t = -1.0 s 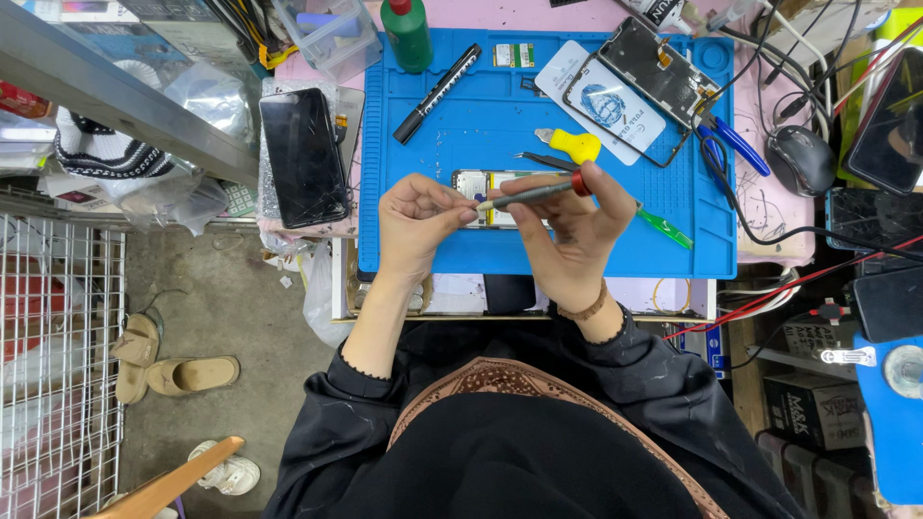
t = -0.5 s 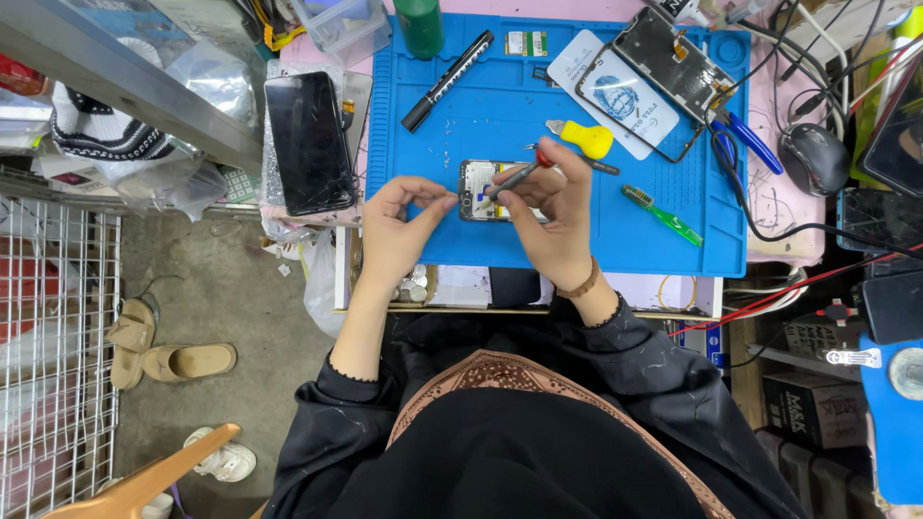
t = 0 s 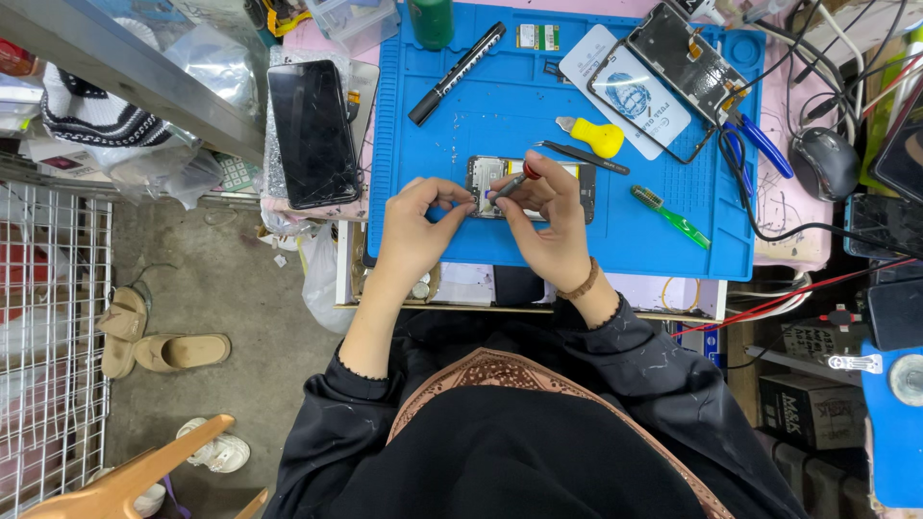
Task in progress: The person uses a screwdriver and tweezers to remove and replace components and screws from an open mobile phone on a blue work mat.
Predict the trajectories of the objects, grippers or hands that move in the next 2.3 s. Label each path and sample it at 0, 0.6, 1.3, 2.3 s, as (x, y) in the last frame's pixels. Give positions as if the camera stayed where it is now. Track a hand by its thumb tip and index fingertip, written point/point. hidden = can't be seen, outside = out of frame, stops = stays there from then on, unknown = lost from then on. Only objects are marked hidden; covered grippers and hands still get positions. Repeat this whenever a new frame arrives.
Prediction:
precision screwdriver with red cap: (513, 182) (500, 184) (474, 182) (488, 182)
right hand: (503, 205)/(528, 157) (494, 208)/(506, 161) (481, 204)/(479, 164) (483, 206)/(487, 172)

